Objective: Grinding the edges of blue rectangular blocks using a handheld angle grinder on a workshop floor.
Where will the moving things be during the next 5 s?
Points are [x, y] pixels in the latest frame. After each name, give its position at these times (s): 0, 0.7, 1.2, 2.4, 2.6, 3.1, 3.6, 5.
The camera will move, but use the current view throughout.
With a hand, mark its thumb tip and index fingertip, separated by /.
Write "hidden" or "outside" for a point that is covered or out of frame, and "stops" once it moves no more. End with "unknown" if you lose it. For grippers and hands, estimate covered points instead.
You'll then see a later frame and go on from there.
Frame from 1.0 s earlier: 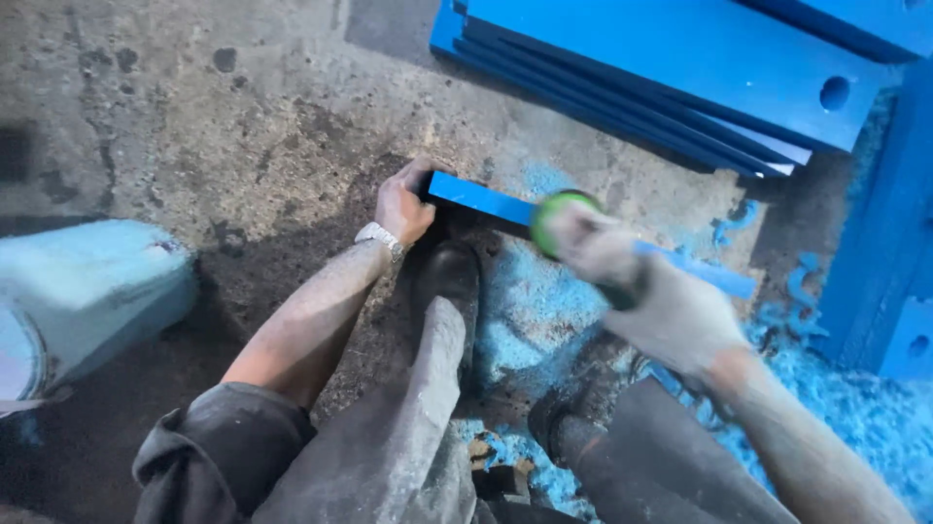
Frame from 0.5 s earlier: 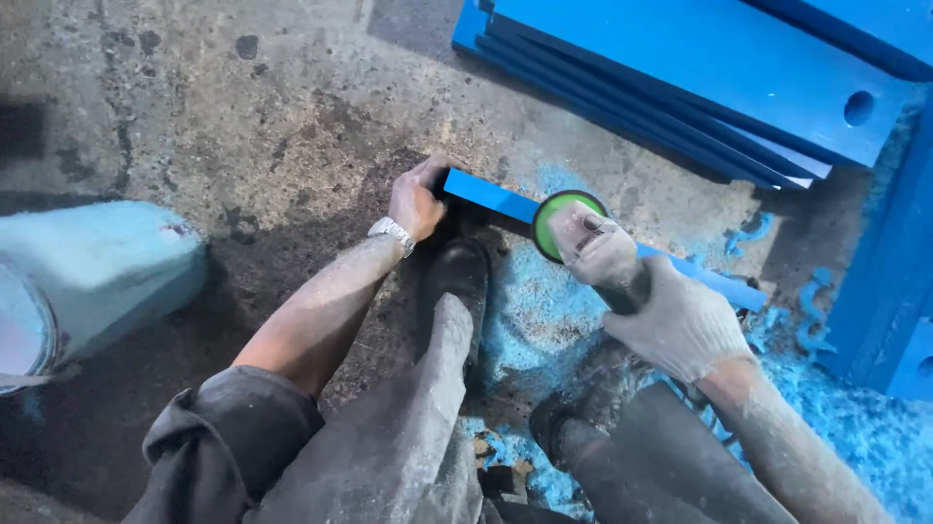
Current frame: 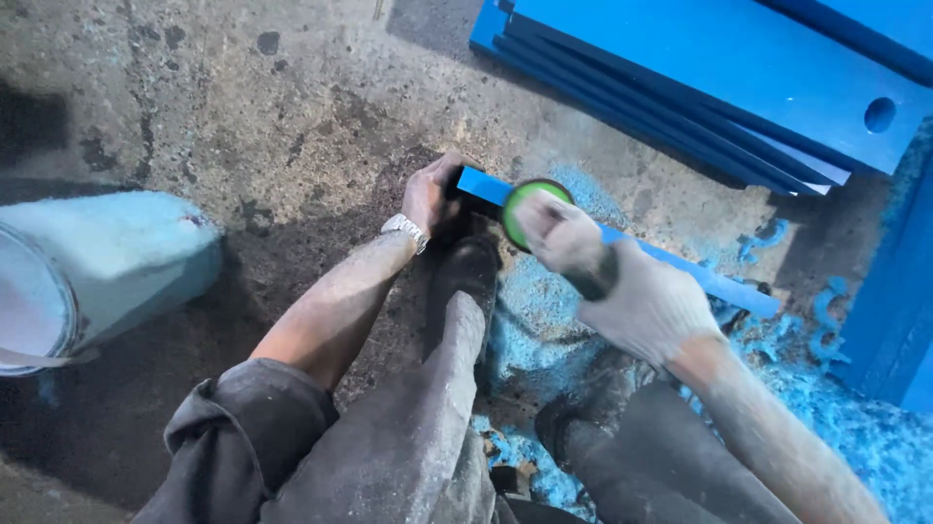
blue rectangular block: [612, 245] [608, 242] [754, 292] [660, 240] [632, 232] [613, 217] [601, 218] [614, 217]
angle grinder with green disc: [563, 239] [737, 308] outside [837, 507] [818, 464] [819, 382] [629, 264] [755, 323]
left hand: [464, 199]/[475, 163] [449, 192]/[468, 165] [664, 270]/[730, 223] [629, 247]/[679, 227] [623, 240]/[659, 221] [442, 159]/[466, 113] [432, 152]/[453, 126] [446, 161]/[449, 121]
right hand: [569, 305]/[610, 270] [715, 379]/[763, 367] [841, 496]/[879, 491] outside/[779, 523] [752, 503]/[769, 497] [765, 432]/[798, 430] [632, 338]/[661, 311] [706, 383]/[746, 368]

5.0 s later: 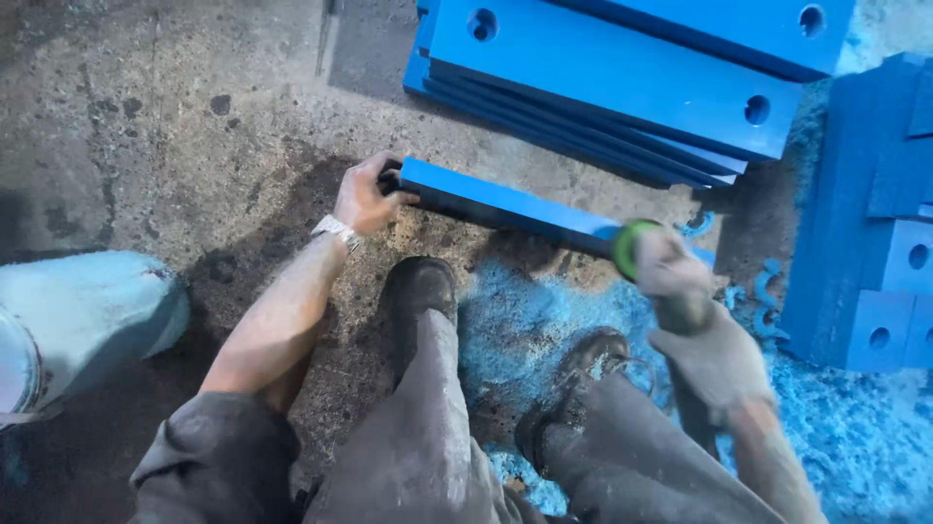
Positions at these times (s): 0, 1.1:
blue rectangular block: [551, 221] [814, 360]
angle grinder with green disc: [671, 279] outside
left hand: [406, 195]/[404, 162] [700, 337]/[826, 322]
right hand: [644, 334]/[675, 320] outside

